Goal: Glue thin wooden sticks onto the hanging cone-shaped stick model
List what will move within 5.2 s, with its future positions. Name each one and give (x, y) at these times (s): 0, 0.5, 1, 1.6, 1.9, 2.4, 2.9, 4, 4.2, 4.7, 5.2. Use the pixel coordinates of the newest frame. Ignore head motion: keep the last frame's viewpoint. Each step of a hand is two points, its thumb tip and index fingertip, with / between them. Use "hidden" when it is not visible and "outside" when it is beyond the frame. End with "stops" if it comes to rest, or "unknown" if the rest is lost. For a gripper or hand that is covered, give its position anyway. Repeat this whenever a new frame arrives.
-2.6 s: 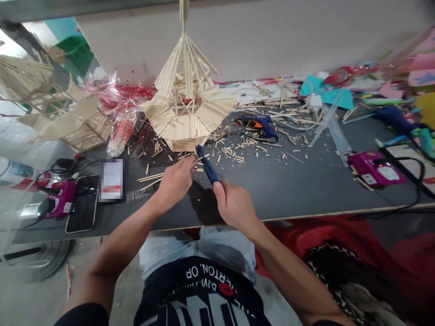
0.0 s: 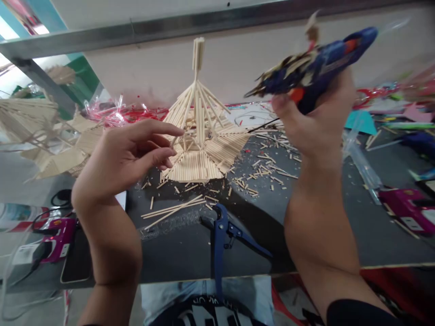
blue hot glue gun with orange trigger: (316, 69) (284, 95) (282, 93) (280, 94) (281, 91) (275, 93) (277, 90) (271, 97) (270, 98) (267, 104) (265, 107)
short wooden stick piece: (179, 143) (172, 122) (164, 111) (160, 109) (165, 110) (164, 109) (166, 109) (165, 111) (165, 110) (165, 113) (173, 112)
left hand: (174, 152)/(182, 135) (177, 142)/(178, 108) (173, 127)/(170, 99) (175, 119)/(165, 100) (182, 120)/(172, 102) (174, 120)/(168, 104) (176, 121)/(170, 106) (175, 132)/(172, 99) (175, 132)/(172, 98) (175, 134)/(177, 103) (180, 136)/(181, 99)
right hand: (271, 102)/(301, 71) (266, 115)/(279, 85) (267, 115)/(275, 87) (267, 115)/(274, 85) (266, 111)/(277, 87) (260, 113)/(273, 89) (263, 113)/(277, 85) (261, 119)/(269, 93) (259, 120)/(266, 93) (256, 125)/(260, 101) (255, 127)/(260, 110)

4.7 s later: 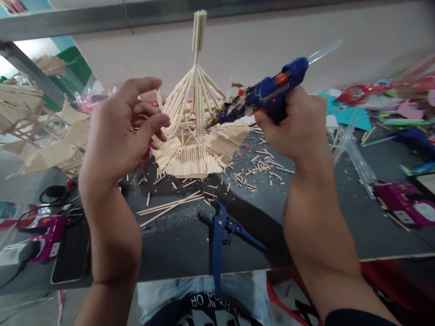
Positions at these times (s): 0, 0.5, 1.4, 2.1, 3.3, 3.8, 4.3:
short wooden stick piece: (160, 101) (169, 100) (181, 107) (205, 117) (205, 120) stops
left hand: (170, 125)/(172, 90) (176, 127)/(176, 85) (184, 130)/(185, 98) (203, 141)/(206, 106) (191, 119)/(193, 120) (191, 122)/(196, 123) (194, 122)/(196, 122)
right hand: (255, 118)/(259, 93) (254, 120)/(259, 102) unknown

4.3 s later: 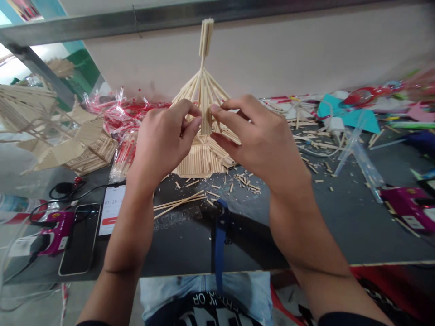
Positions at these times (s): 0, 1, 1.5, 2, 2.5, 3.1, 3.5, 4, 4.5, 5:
short wooden stick piece: (210, 121) (211, 122) (212, 115) (213, 119) (214, 121) (218, 129) hidden hidden hidden hidden
left hand: (199, 123)/(201, 122) (208, 119)/(197, 125) (210, 127)/(197, 123) (208, 135)/(201, 121) (199, 142)/(201, 123) (181, 155)/(196, 146) (208, 206)/(218, 200) (191, 188)/(188, 185) (188, 185)/(188, 188) (186, 187)/(187, 185)
right hand: (217, 134)/(205, 114) (213, 113)/(217, 115) (211, 109)/(213, 116) (211, 109)/(214, 117) (207, 118)/(215, 118) (273, 105)/(255, 116) (275, 154)/(263, 155) (245, 159)/(252, 167) (237, 165)/(243, 171) (231, 169)/(236, 175)

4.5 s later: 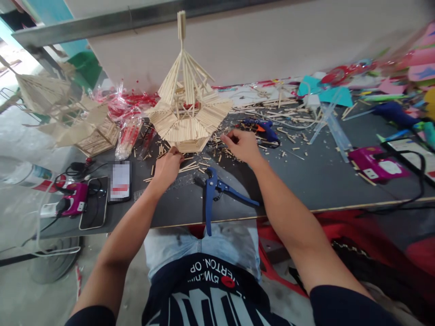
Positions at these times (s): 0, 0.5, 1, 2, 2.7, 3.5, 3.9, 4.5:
long thin wooden stick: hidden (186, 166) (179, 168) (185, 163) (191, 153) (198, 131) (196, 126) (196, 127)
left hand: (182, 159)/(182, 163) (180, 160)/(181, 160) (186, 168)/(184, 169) (191, 161)/(195, 163) (197, 140)/(201, 143) (199, 118)/(204, 116) (198, 118)/(202, 113) (199, 120)/(200, 114)
right hand: (221, 137)/(228, 144) (216, 142)/(222, 148) (220, 141)/(220, 144) (253, 120)/(251, 121) (229, 133)/(225, 132) (195, 84)/(197, 88) (195, 89)/(194, 90) (188, 87)/(196, 90)

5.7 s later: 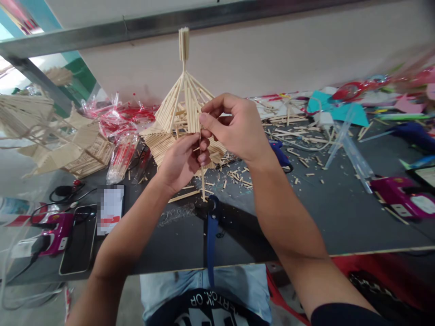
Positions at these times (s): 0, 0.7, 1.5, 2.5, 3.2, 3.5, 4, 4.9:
long thin wooden stick: (202, 159) (201, 158) (202, 159) (202, 159) (202, 180) (197, 185) stops
left hand: (200, 134)/(209, 138) (201, 134)/(207, 136) (200, 134)/(205, 137) (199, 135)/(205, 137) (210, 176)/(217, 182) (203, 189)/(206, 185) stops
right hand: (198, 118)/(203, 116) (199, 117)/(203, 116) (196, 117)/(204, 116) (197, 119)/(202, 116) (233, 156)/(228, 162) (210, 189)/(216, 199) (209, 185)/(214, 194) (210, 185)/(213, 193)

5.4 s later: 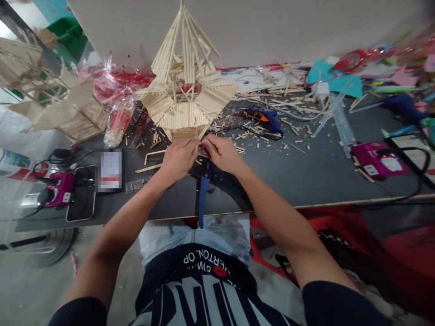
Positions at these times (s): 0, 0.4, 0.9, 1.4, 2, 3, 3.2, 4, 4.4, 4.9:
long thin wooden stick: (190, 145) (191, 145) (191, 145) (188, 143) (176, 146) (195, 145) (193, 156) (210, 146) (211, 143) (217, 139)
left hand: (197, 147)/(201, 144) (197, 146)/(201, 145) (198, 147)/(201, 144) (194, 146)/(196, 143) (192, 147)/(192, 145) (199, 148)/(196, 146) (198, 144)/(191, 145) (187, 151)/(193, 145) (184, 147)/(186, 144) (185, 146)/(186, 144)
right hand: (202, 143)/(205, 152) (202, 143)/(205, 153) (203, 143)/(207, 153) (204, 140)/(206, 151) (208, 140)/(208, 154) (198, 156)/(197, 147) (193, 173)/(191, 155) (227, 148)/(228, 150) (237, 146)/(241, 137) (197, 205)/(221, 177)

